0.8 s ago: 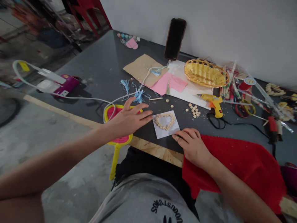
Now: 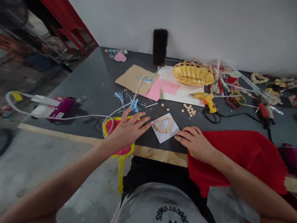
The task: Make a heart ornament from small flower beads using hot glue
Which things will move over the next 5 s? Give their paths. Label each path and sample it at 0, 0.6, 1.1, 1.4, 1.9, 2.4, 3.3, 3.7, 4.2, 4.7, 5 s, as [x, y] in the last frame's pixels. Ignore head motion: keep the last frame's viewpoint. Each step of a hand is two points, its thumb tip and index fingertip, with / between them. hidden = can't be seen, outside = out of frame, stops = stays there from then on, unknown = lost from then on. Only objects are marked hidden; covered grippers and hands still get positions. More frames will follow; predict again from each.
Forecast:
left hand: [140, 128]/[150, 126] [142, 124]/[152, 123] [141, 124]/[153, 123] [143, 123]/[152, 122] [141, 123]/[148, 122] [153, 152]/[158, 143] [155, 147]/[158, 138] [154, 149]/[158, 139] [156, 151]/[159, 140] [160, 160]/[164, 146] [163, 163]/[167, 149]
right hand: [187, 141]/[175, 138] [185, 142]/[175, 140] [184, 142]/[176, 141] [183, 142]/[176, 140] [188, 138]/[181, 138] [187, 133]/[183, 128] [177, 119]/[174, 119] [181, 128]/[176, 126] [184, 137]/[177, 134] [186, 132]/[179, 131] [187, 130]/[179, 130]

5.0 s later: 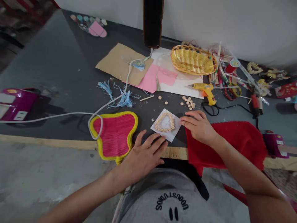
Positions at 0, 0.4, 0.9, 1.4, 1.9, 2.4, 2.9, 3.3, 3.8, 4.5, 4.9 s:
left hand: [165, 159]/[167, 145] [154, 147]/[158, 137] [149, 123]/[155, 120] [143, 135]/[153, 130] [147, 143]/[153, 138] [157, 133]/[161, 127] [156, 132]/[161, 130] stops
right hand: [187, 125]/[178, 124] [189, 131]/[181, 128] [189, 140]/[183, 134] [185, 133]/[180, 128] [185, 129]/[180, 124] [165, 138]/[166, 133] [161, 136]/[163, 134] stops

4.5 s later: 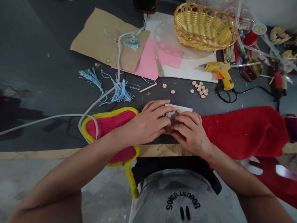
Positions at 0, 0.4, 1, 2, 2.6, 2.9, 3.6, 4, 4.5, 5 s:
small wooden flower bead: hidden hidden hidden hidden [174, 137] [184, 148] [195, 154] [194, 152] [189, 140] [188, 141]
yellow hot glue gun: [221, 70] [221, 70] [221, 70] [221, 70] [221, 70] [221, 70] [221, 70] [225, 69] [259, 104] [238, 127]
left hand: [166, 127]/[168, 127] [166, 127]/[168, 126] [156, 130]/[161, 127] [158, 157]/[162, 158] [163, 143]/[167, 133] [184, 153]/[189, 146] [195, 153]/[196, 158] [196, 152]/[195, 158] [190, 141]/[190, 144] [189, 142]/[189, 144]
right hand: [171, 131]/[172, 130] [172, 132]/[173, 130] [200, 128]/[197, 124] [171, 132]/[172, 129] [175, 141]/[175, 137] [185, 154]/[184, 146] [228, 79]/[231, 73] [225, 74]/[225, 77] [264, 115]/[241, 117] [241, 140]/[228, 135]

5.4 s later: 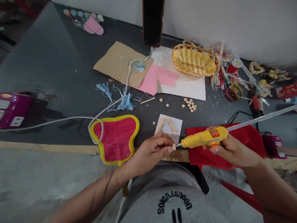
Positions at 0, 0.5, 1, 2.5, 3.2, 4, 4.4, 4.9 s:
small wooden flower bead: [174, 147] [174, 147] [174, 147] [170, 152] hidden hidden hidden hidden
yellow hot glue gun: [208, 138] [208, 138] [209, 140] [209, 94] stops
left hand: [173, 148]/[174, 150] [174, 148]/[174, 151] [174, 148]/[175, 151] [171, 154]/[172, 156] [155, 136]/[160, 130] stops
right hand: [210, 149]/[204, 143] [210, 149]/[206, 149] [210, 151]/[206, 149] [170, 158]/[171, 150] [166, 140]/[167, 138] [164, 139]/[166, 139] [164, 138]/[165, 138] [164, 138]/[164, 137]

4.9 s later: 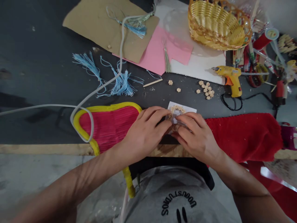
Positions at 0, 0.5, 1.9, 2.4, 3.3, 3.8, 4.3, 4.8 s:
right hand: [176, 132]/[175, 130] [184, 129]/[180, 126] [175, 134]/[180, 131] [174, 131]/[178, 131] stops

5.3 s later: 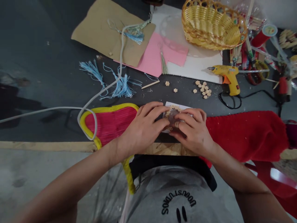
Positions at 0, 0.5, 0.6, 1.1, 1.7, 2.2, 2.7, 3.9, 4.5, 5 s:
left hand: [164, 124]/[168, 124] [160, 130]/[165, 127] [163, 130]/[167, 127] [168, 128]/[171, 125] [168, 128]/[170, 126] [169, 128]/[172, 126] [169, 128]/[171, 127] [136, 141]/[140, 140] [171, 151]/[176, 139] [170, 149]/[174, 136]
right hand: [171, 131]/[175, 128] [185, 129]/[183, 129] [182, 128]/[181, 128] [178, 130]/[178, 128] [176, 130]/[177, 128] [176, 129]/[179, 129] [176, 129]/[178, 129] [184, 130]/[185, 130] [182, 126]/[181, 123] [181, 127]/[182, 126]

